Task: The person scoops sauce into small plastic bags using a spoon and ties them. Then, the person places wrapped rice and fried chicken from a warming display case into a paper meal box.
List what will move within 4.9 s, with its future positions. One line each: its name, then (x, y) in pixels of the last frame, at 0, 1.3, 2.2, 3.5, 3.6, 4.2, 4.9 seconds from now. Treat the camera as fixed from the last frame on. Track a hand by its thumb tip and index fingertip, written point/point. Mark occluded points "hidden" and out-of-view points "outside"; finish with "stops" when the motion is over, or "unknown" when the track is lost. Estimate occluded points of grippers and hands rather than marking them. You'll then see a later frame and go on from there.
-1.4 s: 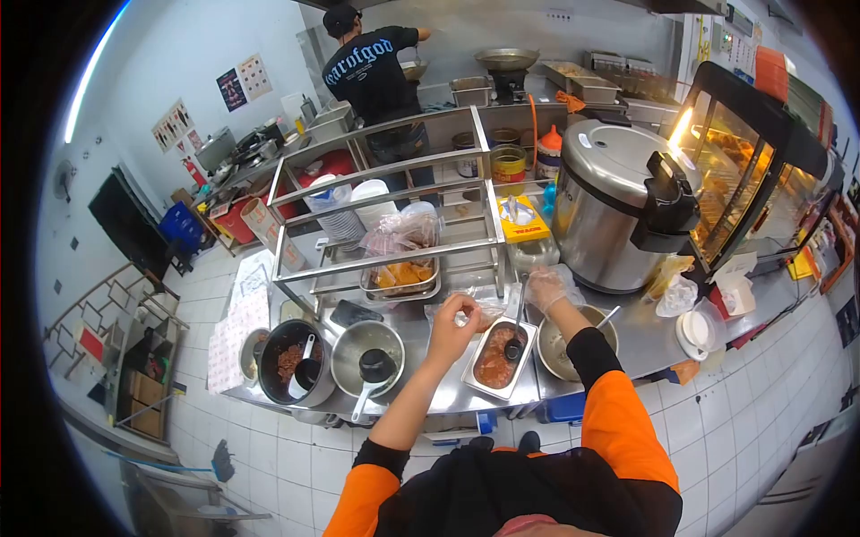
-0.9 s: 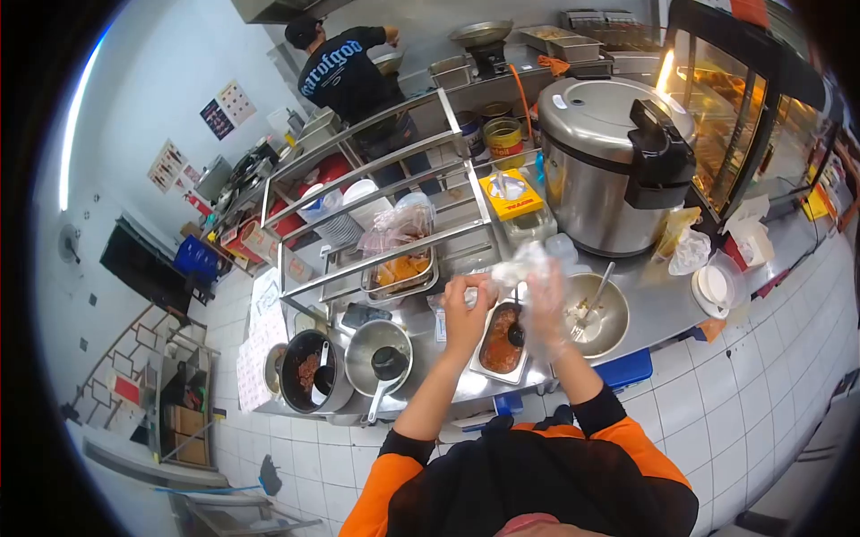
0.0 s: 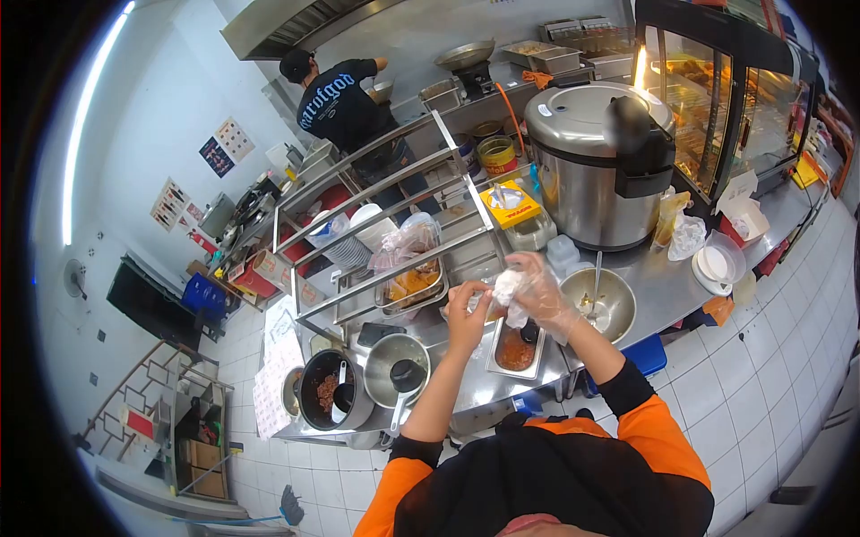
crumpled white tissue: (509, 291) (518, 305) (520, 313) (518, 308) (516, 309) (523, 309) (523, 322)
small clear sauce bag: (489, 307) (502, 303) (500, 316) stops
left hand: (490, 296)/(486, 292) (503, 305)/(502, 298) (498, 310)/(499, 310) (500, 318)/(497, 318) stops
right hand: (506, 291)/(508, 262) (522, 306)/(518, 289) (522, 315)/(524, 297) (525, 316)/(522, 305) (523, 319)/(521, 305) (523, 319)/(525, 301) (523, 324)/(528, 311)

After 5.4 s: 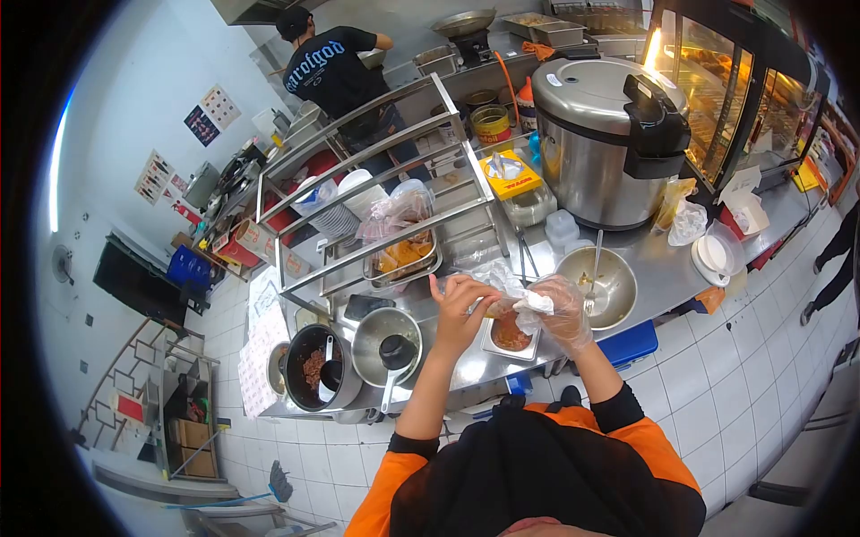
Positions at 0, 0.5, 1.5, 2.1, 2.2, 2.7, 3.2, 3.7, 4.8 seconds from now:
crumpled white tissue: (532, 307) (525, 301) (519, 305) (521, 298) (529, 301) (539, 303) (562, 299) (635, 277) (650, 266)
small clear sauce bag: (504, 303) (502, 301) (490, 308) (512, 290) (517, 292) (520, 287) (526, 287) (620, 283) (664, 242)
left hand: (495, 299)/(495, 298) (499, 296)/(498, 295) (487, 307)/(488, 308) (505, 281)/(503, 285) (499, 278)/(497, 282) (503, 282)/(501, 284) (500, 281)/(498, 282) (535, 300)/(522, 259) (466, 309)/(457, 313)
right hand: (530, 306)/(534, 295) (526, 304)/(529, 287) (525, 309)/(527, 296) (517, 310)/(533, 275) (527, 307)/(532, 279) (538, 300)/(532, 276) (558, 302)/(566, 285) (641, 278)/(646, 273) (652, 271)/(655, 248)

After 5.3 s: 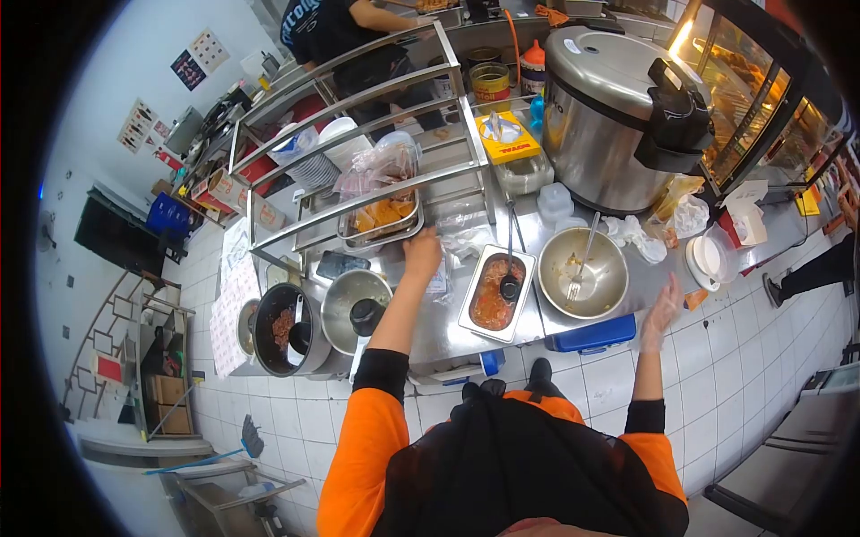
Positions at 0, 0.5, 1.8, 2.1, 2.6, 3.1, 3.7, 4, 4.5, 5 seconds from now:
small clear sauce bag: hidden hidden (441, 345) (445, 350) (445, 361) (451, 346) (438, 350) (456, 366) (432, 362) (445, 385)
left hand: (435, 243)/(435, 228) (458, 222)/(453, 225) (439, 340)/(437, 330) (443, 345)/(444, 337) (441, 353)/(443, 359) (443, 352)/(440, 359) (452, 362)/(421, 314) (457, 377)/(458, 335) (449, 373)/(445, 337) (452, 382)/(453, 340)
right hand: (666, 287)/(671, 276) (628, 317)/(635, 299) (445, 336)/(450, 339) (442, 343)/(448, 343) (441, 354)/(444, 355) (466, 344)/(463, 341) (461, 344)/(447, 333) (456, 391)/(455, 371) (454, 380)/(441, 357) (456, 411)/(461, 377)

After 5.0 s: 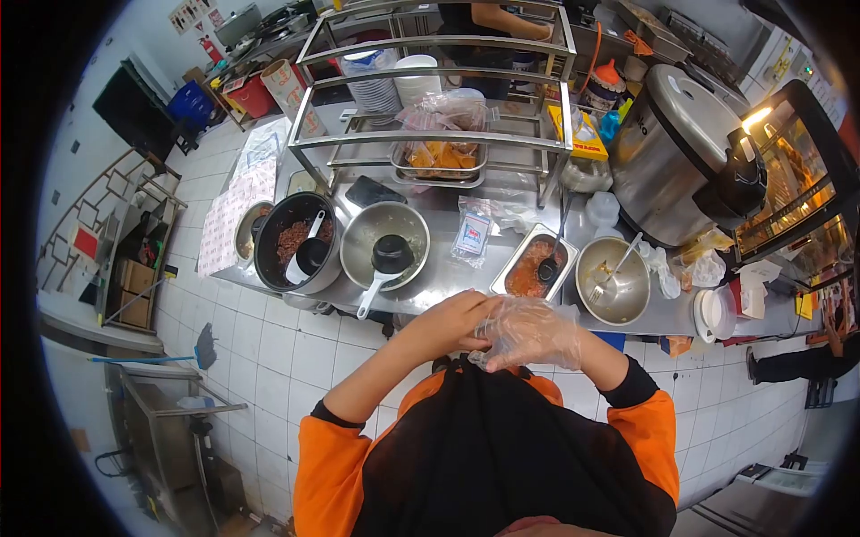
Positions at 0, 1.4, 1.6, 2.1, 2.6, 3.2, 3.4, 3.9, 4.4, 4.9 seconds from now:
small clear sauce bag: (480, 344) (466, 303) (464, 302) (454, 309) (453, 305) (465, 326) (470, 332) (464, 308) (460, 313) (457, 316)
black long-handled spoon: (554, 250) (560, 290) (562, 291) (545, 311) (564, 292) (565, 285) (557, 293) (567, 287) stops
left hand: (484, 343)/(502, 300) (477, 319)/(469, 283) (477, 317)/(466, 277) (463, 324)/(464, 288) (462, 320)/(460, 279) (466, 318)/(475, 298) (472, 320)/(481, 300) (474, 321)/(459, 280) (470, 329)/(463, 292) (467, 329)/(460, 295)
right hand: (489, 373)/(494, 340) (580, 281)/(573, 287) (595, 285)/(582, 289) (564, 315)/(559, 321) (601, 284)/(588, 289) (589, 286)/(581, 291) (571, 297)/(572, 299) (597, 278)/(582, 283) (584, 288)/(577, 292) (593, 265)/(580, 273)

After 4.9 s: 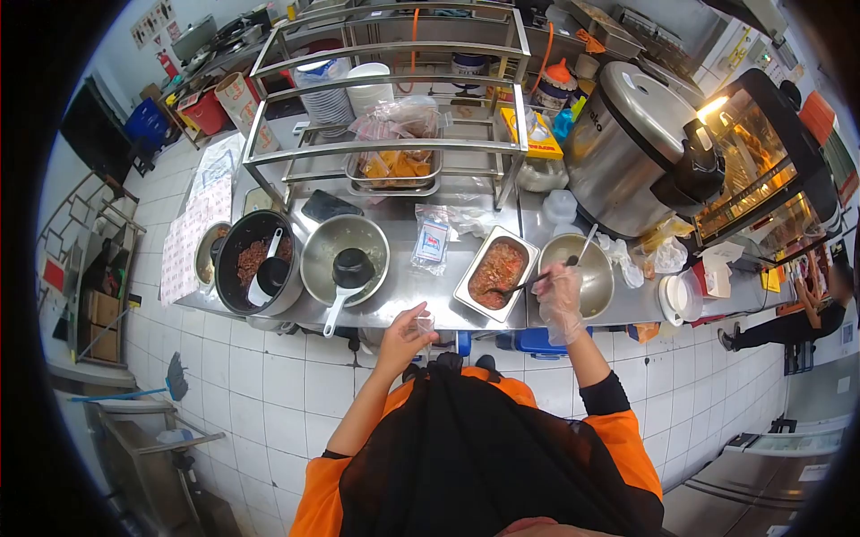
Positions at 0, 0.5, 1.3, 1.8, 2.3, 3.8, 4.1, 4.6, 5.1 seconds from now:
small clear sauce bag: (423, 325) (426, 325) (420, 324) (418, 321) (418, 320) (442, 278) (466, 260) (512, 241) (514, 239)
black long-handled spoon: (531, 282) (530, 275) (525, 300) (518, 303) (519, 303) (538, 279) (550, 256) (572, 231) (558, 227)
left hand: (435, 338)/(425, 303) (438, 341)/(426, 306) (434, 337)/(427, 301) (429, 339)/(419, 303) (429, 337)/(419, 302) (450, 296)/(443, 258) (474, 280)/(472, 244) (526, 256)/(514, 222) (527, 253)/(516, 217)
right hand: (555, 263)/(543, 272) (560, 265)/(548, 270) (561, 302)/(545, 303) (552, 306)/(538, 306) (558, 306)/(541, 307) (577, 284)/(566, 283) (595, 263)/(584, 262) (627, 238)/(608, 237) (573, 229)/(578, 223)

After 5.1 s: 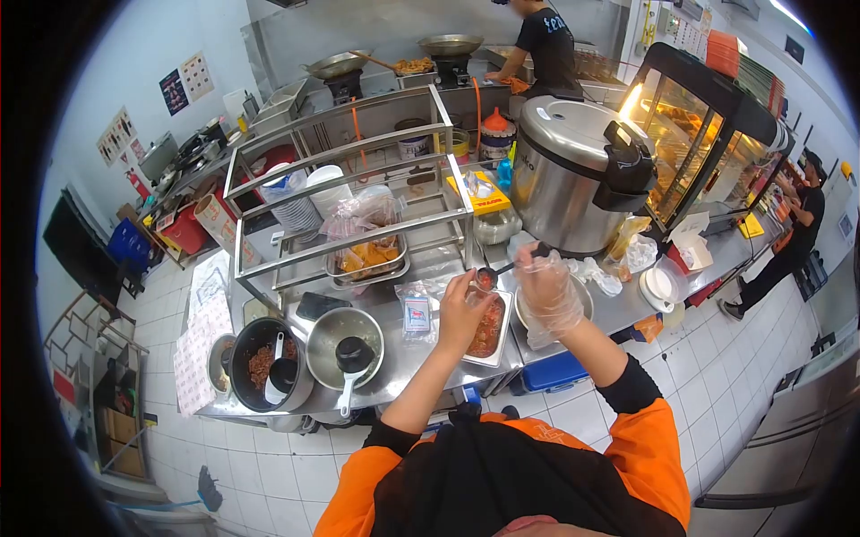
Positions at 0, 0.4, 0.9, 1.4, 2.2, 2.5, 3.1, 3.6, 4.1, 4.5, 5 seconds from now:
small clear sauce bag: (621, 270) (621, 270) (621, 270) (621, 270) (621, 270) (621, 270) (621, 270) (621, 270) (621, 270) (618, 274) (632, 215)
small clear sauce bag: (478, 290) (476, 283) (468, 279) (462, 283) (479, 284) (491, 278) (513, 308) (544, 302) (631, 295) stops
black long-handled spoon: (509, 267) (490, 258) (471, 252) (504, 235) (479, 320) stops
left hand: (493, 298)/(475, 271) (492, 288)/(472, 265) (485, 283)/(464, 260) (471, 286)/(452, 263) (468, 285)/(477, 284) (471, 276)/(477, 267) (510, 303)/(508, 302) (538, 294)/(544, 290) (535, 287)/(532, 264) (520, 299)/(515, 287) (606, 242)/(599, 217)
right hand: (517, 264)/(520, 258) (497, 263)/(492, 246) (472, 252)/(478, 237) (513, 234)/(510, 216) (496, 264)/(497, 257) (510, 271)/(514, 267) (529, 304)/(533, 298) (579, 292)/(582, 288) (642, 284)/(644, 285) (627, 270)/(625, 268) (643, 197)/(641, 200)

